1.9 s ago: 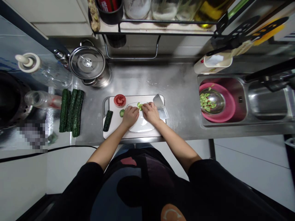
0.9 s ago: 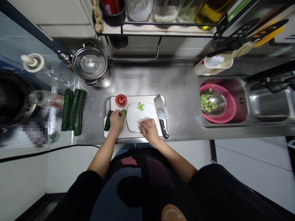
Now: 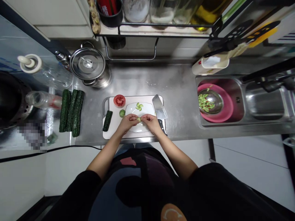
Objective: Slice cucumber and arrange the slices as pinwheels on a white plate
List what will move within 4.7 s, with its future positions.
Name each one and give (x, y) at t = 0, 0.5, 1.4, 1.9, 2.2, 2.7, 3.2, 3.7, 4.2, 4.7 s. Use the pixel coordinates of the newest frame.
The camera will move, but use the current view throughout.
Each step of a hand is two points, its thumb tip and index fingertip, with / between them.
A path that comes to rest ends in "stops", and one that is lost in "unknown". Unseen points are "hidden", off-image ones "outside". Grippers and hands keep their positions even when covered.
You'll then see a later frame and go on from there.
thin cucumber slice: (139, 119) (149, 115) stops
left hand: (142, 121)/(137, 118) (146, 118)/(147, 119) (147, 121)/(149, 120) (148, 122)/(150, 120) (149, 122)/(151, 120) (148, 122)/(150, 120) (147, 123)/(149, 119) (148, 123)/(149, 119) (148, 123)/(149, 119) (130, 115)/(131, 113)
right hand: (141, 118)/(140, 119) (152, 115)/(150, 115) (152, 122)/(150, 117) stops

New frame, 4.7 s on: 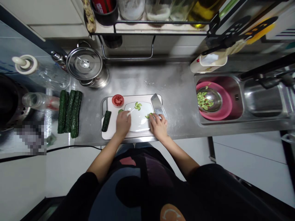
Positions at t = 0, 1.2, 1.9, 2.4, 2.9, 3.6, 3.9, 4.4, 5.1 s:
thin cucumber slice: (120, 111) (142, 120) (151, 115) stops
left hand: (129, 115)/(130, 113) (145, 121)/(140, 122) (148, 116)/(149, 118) (147, 115)/(149, 116) (147, 115)/(149, 116) (143, 118)/(149, 116) (143, 119)/(149, 116) (143, 119)/(149, 116) (124, 113)/(127, 110)
right hand: (151, 123)/(149, 116) (143, 120)/(140, 117) (153, 118)/(153, 119) (152, 118)/(151, 120) (152, 118)/(150, 119) (150, 124)/(148, 119) (150, 124)/(148, 118) (150, 124)/(149, 118) (151, 126)/(149, 121)

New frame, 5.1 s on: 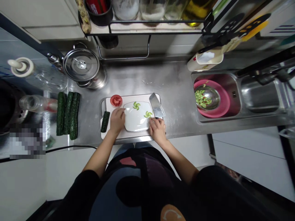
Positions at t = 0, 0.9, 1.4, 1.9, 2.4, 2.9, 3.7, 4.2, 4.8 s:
thin cucumber slice: hidden (122, 117) (137, 126) stops
thin cucumber slice: hidden (120, 113) (120, 113) (120, 113) (120, 113) (120, 113) (120, 113) (120, 113) (138, 128)
left hand: (123, 113)/(126, 110) (125, 118)/(120, 118) (134, 125)/(135, 125) (135, 126)/(137, 127) (133, 128)/(138, 126) (132, 129)/(138, 127) (119, 114)/(118, 113) (120, 112)/(118, 113) (140, 129)/(136, 128)
right hand: (150, 126)/(147, 120) (137, 127)/(134, 123) (139, 125)/(140, 126) (140, 127)/(138, 128) (140, 134)/(137, 129) (140, 134)/(137, 130) (142, 131)/(140, 127) (145, 130)/(142, 127) (139, 129)/(140, 127)

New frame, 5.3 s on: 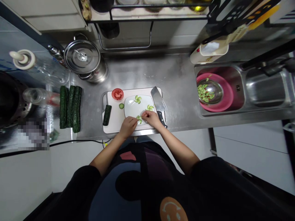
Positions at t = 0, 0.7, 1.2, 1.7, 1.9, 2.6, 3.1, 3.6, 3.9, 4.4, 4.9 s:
left hand: (136, 121)/(138, 121) (137, 123)/(140, 123) (138, 124)/(140, 123) (137, 125)/(140, 122) (137, 126)/(140, 122) (139, 125)/(140, 120) (139, 126)/(140, 120) (119, 111)/(119, 107) (121, 106)/(120, 106) stops

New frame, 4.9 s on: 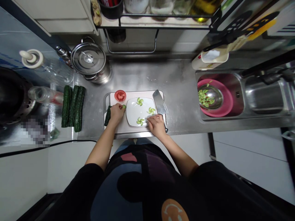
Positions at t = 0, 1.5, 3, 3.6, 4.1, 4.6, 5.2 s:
thin cucumber slice: (124, 107) (131, 112) stops
left hand: (123, 109)/(122, 107) (129, 114)/(129, 112) (132, 121)/(132, 114) (132, 122)/(131, 114) (132, 122)/(131, 114) (130, 119)/(129, 113) (122, 107)/(121, 106)
right hand: (149, 121)/(145, 119) (133, 112)/(133, 111) (135, 116)/(133, 114) (135, 116)/(132, 113) (135, 116)/(133, 114) (135, 116)/(132, 113) (141, 118)/(137, 115)

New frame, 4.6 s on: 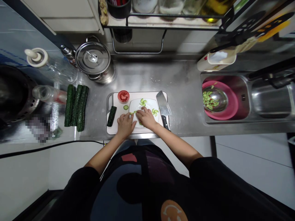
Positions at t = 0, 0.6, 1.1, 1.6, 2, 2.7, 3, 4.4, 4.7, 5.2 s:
thin cucumber slice: (126, 107) (126, 106) (131, 112) (136, 115) (136, 114) stops
left hand: (133, 120)/(132, 114) (125, 107)/(124, 106) (133, 112)/(129, 111) (136, 118)/(134, 115) (132, 112)/(134, 113) (132, 112)/(133, 113) (132, 113)/(133, 114) (128, 115)/(134, 113) (129, 115)/(133, 113) (125, 113)/(129, 108)
right hand: (138, 116)/(135, 114) (144, 119)/(140, 116) (138, 114)/(135, 112) (138, 116)/(137, 116) (138, 115)/(137, 115) (137, 113)/(136, 114) (136, 113)/(135, 113) (137, 118)/(136, 116) (138, 118)/(136, 115) (150, 116)/(147, 111)

